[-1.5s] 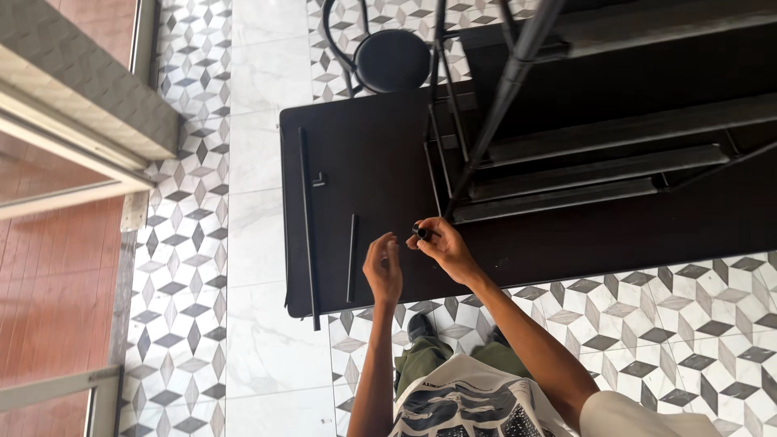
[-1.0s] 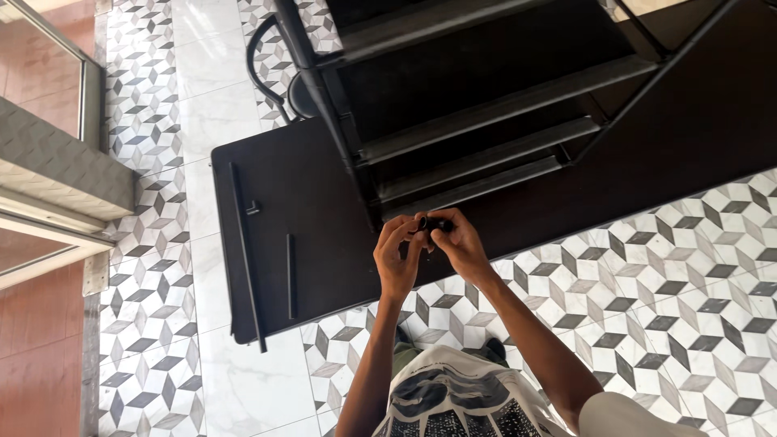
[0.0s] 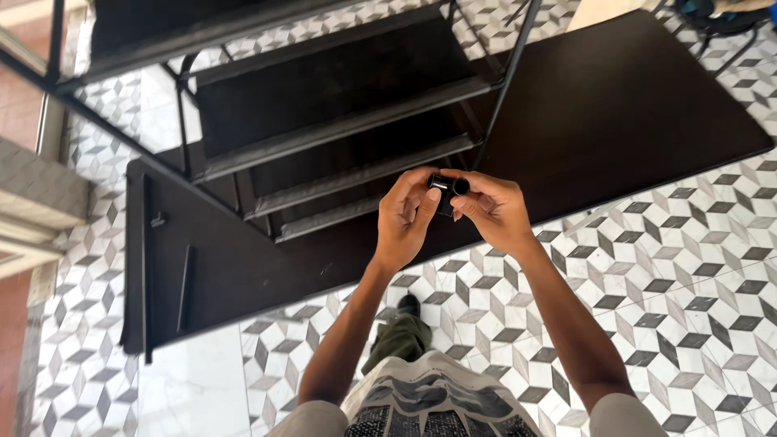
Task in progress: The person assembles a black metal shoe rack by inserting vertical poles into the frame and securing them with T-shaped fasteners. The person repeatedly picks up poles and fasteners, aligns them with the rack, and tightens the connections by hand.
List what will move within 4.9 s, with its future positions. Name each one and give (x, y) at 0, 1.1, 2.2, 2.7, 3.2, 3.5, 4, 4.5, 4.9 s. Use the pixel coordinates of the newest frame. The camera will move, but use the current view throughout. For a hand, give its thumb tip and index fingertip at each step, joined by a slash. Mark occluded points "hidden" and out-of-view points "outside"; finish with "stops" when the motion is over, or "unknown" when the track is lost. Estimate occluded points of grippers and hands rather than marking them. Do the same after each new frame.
black plastic corner connector: (448, 188) outside outside outside outside outside outside outside outside
left hand: (438, 193)/(438, 173) outside outside outside outside outside outside outside outside
right hand: (453, 201)/(446, 174) outside outside outside outside outside outside outside outside

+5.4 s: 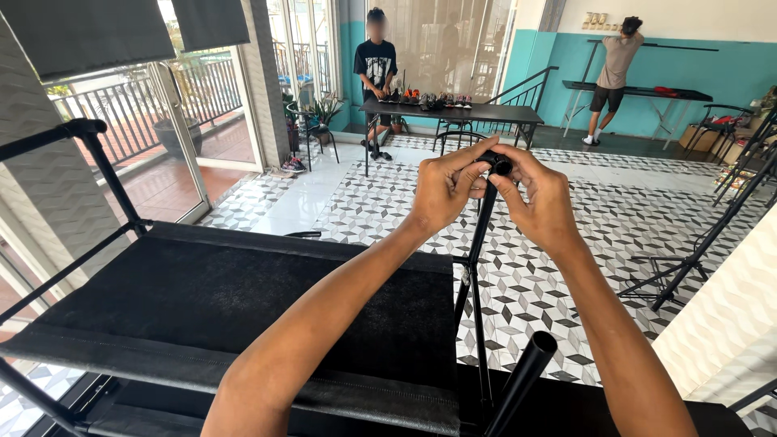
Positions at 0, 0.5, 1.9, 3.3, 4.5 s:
left hand: (486, 163)/(495, 134) (487, 161)/(493, 134) (449, 217)/(450, 199) outside outside
right hand: (494, 179)/(496, 147) (490, 176)/(493, 144) (535, 251)/(554, 216) outside outside

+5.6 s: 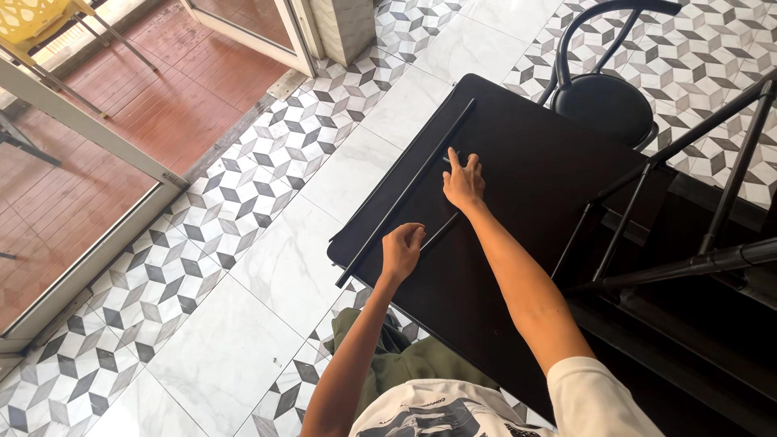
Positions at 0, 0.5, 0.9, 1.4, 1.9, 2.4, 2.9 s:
black plastic corner connector: hidden (454, 172) (462, 178) (475, 191) (483, 203) (492, 224) (530, 307)
left hand: (420, 228)/(422, 225) (425, 222)/(427, 220) (426, 222)/(429, 220) (438, 214)/(441, 211) (473, 214)/(475, 205) (479, 226)/(486, 222) (505, 296)/(512, 289)
right hand: (445, 174)/(454, 148) (452, 177)/(454, 168) (458, 181)/(463, 174) (473, 191)/(472, 192) (494, 204)/(477, 206) (492, 228)/(479, 226) (518, 307)/(508, 298)

